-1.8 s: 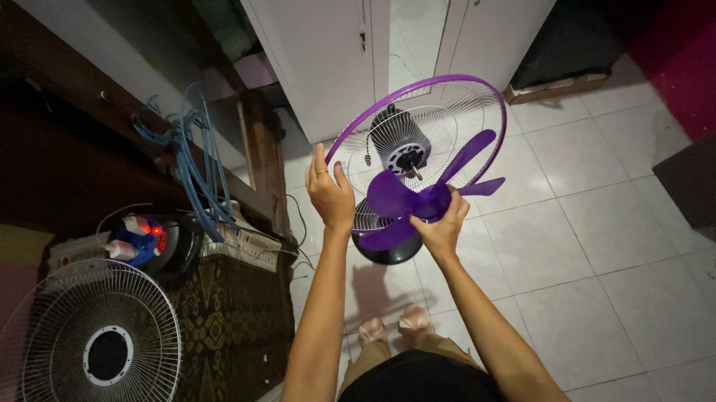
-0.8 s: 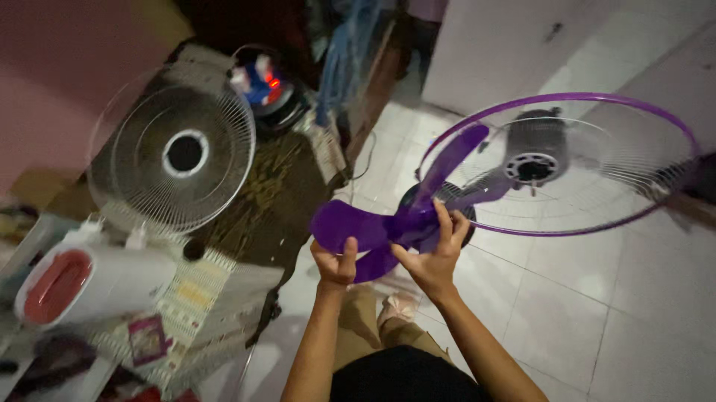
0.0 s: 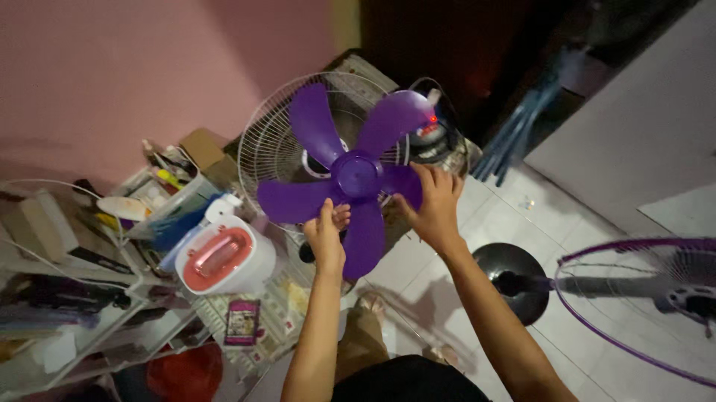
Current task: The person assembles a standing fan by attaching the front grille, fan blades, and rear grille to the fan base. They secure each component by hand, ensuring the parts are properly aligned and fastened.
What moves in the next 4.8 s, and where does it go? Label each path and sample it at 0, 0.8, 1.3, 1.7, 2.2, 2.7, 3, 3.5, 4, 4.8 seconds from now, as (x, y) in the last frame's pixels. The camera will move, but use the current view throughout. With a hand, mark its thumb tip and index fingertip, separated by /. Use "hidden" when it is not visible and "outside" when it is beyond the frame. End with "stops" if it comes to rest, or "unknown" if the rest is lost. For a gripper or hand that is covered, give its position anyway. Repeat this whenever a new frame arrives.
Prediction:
purple five-blade fan propeller: (357, 176) (390, 147) (439, 125) (460, 130) (477, 131) (409, 155) (368, 166) (348, 183) (332, 177) (332, 177)
white wire front grille: (321, 154) (321, 154) (330, 149) (326, 143) (315, 107) (254, 81) (229, 83) (255, 111) (290, 127) (321, 149)
black round grille center cap: (319, 160) (319, 160) (331, 150) (328, 145) (318, 112) (291, 82) (279, 77) (305, 101) (331, 126) (321, 153)
left hand: (327, 201)/(340, 206) (349, 194)/(360, 197) (387, 217)/(377, 186) (376, 192)/(380, 181) (350, 136)/(349, 126) (244, 135)/(242, 121) (196, 162)/(196, 147) (222, 189)/(224, 174) (285, 207)/(288, 190) (344, 170)/(324, 155)
right hand: (394, 198)/(413, 163) (456, 164)/(455, 158) (502, 162)/(503, 158) (519, 170)/(519, 166) (531, 177)/(530, 172) (462, 182)/(464, 177) (414, 181)/(414, 175) (387, 184)/(384, 179) (368, 157)/(372, 154) (371, 141)/(355, 132)

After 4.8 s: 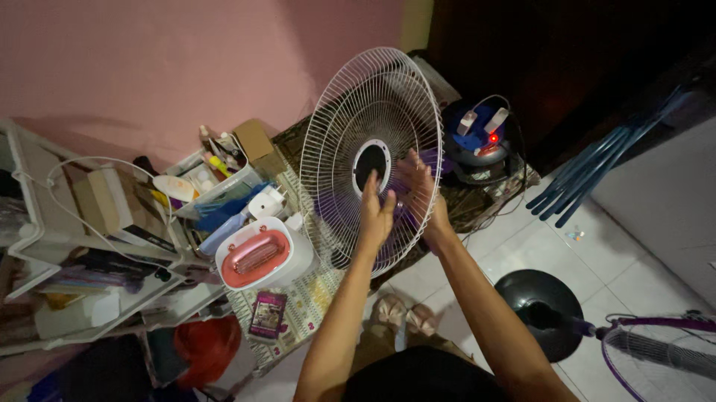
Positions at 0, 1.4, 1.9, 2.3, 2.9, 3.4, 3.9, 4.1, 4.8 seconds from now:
white wire front grille: (373, 162) (381, 166) (375, 165) (374, 165) (376, 163) (360, 148) (271, 111) (303, 117) (380, 138)
black round grille center cap: (371, 165) (380, 162) (370, 165) (372, 166) (405, 187) (407, 187) (417, 200) (421, 199) (443, 194)
left hand: (393, 190)/(375, 170) (397, 170)/(398, 172) (370, 171)/(369, 172) (360, 178)/(356, 172) (362, 180)/(358, 172) (394, 225)/(393, 212) (181, 244)/(210, 229) (190, 242)/(207, 224) (244, 234)/(264, 228)
right hand: (429, 167)/(412, 153) (461, 174)/(413, 170) (450, 177)/(406, 164) (451, 176)/(406, 164) (454, 168)/(408, 161) (453, 153)/(396, 146) (423, 165)/(418, 154) (419, 161)/(427, 140) (454, 137)/(463, 134)

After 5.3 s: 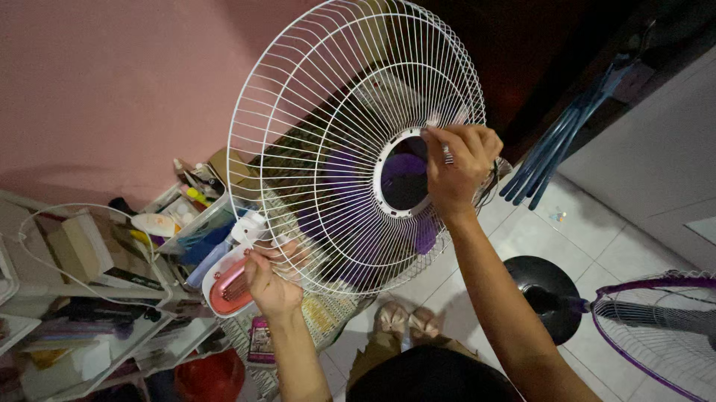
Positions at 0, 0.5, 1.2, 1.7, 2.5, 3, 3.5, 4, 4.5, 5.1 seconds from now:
white wire front grille: (375, 156) (377, 157) (400, 156) (423, 164) (421, 163) (417, 160) (409, 156) (418, 160) (413, 159) (405, 155)
left hand: (252, 255)/(270, 252) (255, 255)/(274, 253) (265, 236)/(282, 232) (285, 233)/(302, 233) (291, 235)/(309, 236) (285, 232)/(302, 233) (278, 231)/(294, 229) (287, 231)/(302, 233) (280, 237)/(297, 236) (266, 240)/(272, 229)
right hand: (425, 131)/(431, 130) (434, 134)/(442, 136) (507, 218)/(517, 209) (467, 153)/(475, 145) (460, 155)/(465, 151) (474, 157)/(474, 158) (483, 217)/(490, 207) (417, 209)/(419, 201) (439, 189)/(442, 191) (458, 210)/(462, 206)

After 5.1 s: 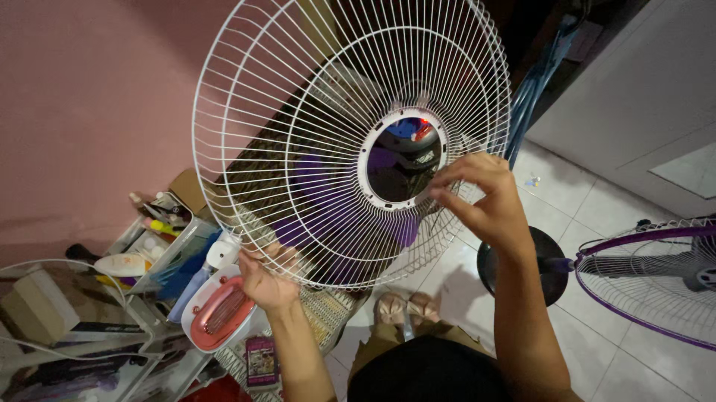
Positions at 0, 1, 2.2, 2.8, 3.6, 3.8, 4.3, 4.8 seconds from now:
white wire front grille: (371, 145) (389, 142) (370, 142) (375, 146) (380, 149) (379, 149) (375, 142) (375, 144)
left hand: (245, 257)/(249, 245) (249, 284)/(239, 271) (251, 276)/(242, 259) (249, 274)/(249, 260) (251, 273)/(260, 266) (246, 269)/(257, 264) (246, 261)/(259, 252) (249, 263)/(262, 257)
right hand: (429, 192)/(432, 188) (426, 234)/(433, 218) (480, 171)/(495, 164) (447, 118)/(453, 114) (441, 138)/(451, 137) (481, 152)/(481, 155) (474, 211)/(479, 200) (406, 213)/(405, 204)

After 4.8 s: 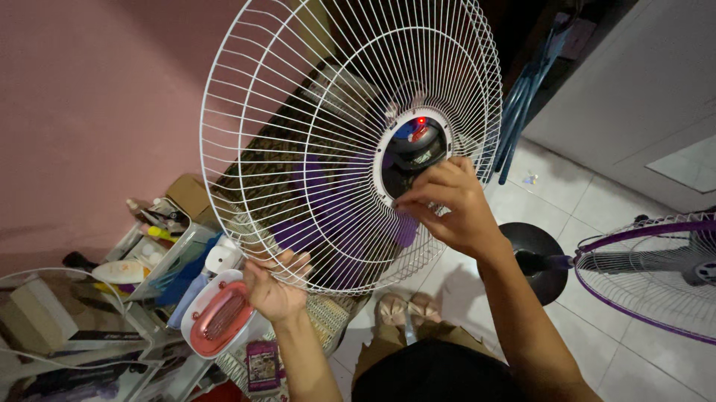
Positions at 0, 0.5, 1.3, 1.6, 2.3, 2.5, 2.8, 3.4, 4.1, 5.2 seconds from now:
white wire front grille: (371, 145) (361, 145) (357, 147) (351, 139) (281, 140) (309, 135) (331, 146) (315, 160) (322, 161) (333, 156)
left hand: (248, 267)/(261, 261) (247, 270)/(260, 260) (247, 264)/(263, 258) (244, 263)/(260, 255) (263, 278)/(272, 258) (315, 259)/(318, 245) (370, 237)/(368, 225) (349, 228)/(348, 228) (363, 210)/(358, 212) (389, 229)/(371, 204)
right hand: (404, 212)/(402, 203) (393, 205)/(393, 204) (394, 211)/(394, 205) (401, 189)/(403, 193) (434, 186)/(433, 185) (419, 202)/(416, 171) (384, 204)/(390, 169) (361, 204)/(368, 180) (407, 203)/(415, 203) (401, 226)/(409, 223)

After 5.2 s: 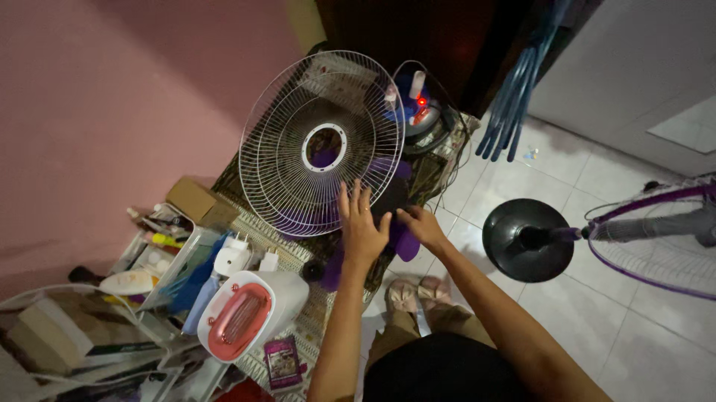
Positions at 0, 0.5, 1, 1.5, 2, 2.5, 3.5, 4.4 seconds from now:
purple-rimmed rear grille: (662, 237) (662, 237) (662, 237) (662, 237) outside outside outside outside
left hand: (388, 213)/(368, 189) (497, 237)/(498, 212) (657, 260)/(670, 237) outside outside (694, 165)/outside (696, 164)/outside (691, 171)/outside
right hand: (400, 211)/(408, 208) (471, 222)/(468, 221) (653, 279)/(630, 285) outside/(691, 252) outside/(689, 236) (714, 218)/(715, 237) outside/(697, 231) (712, 222)/(674, 229)

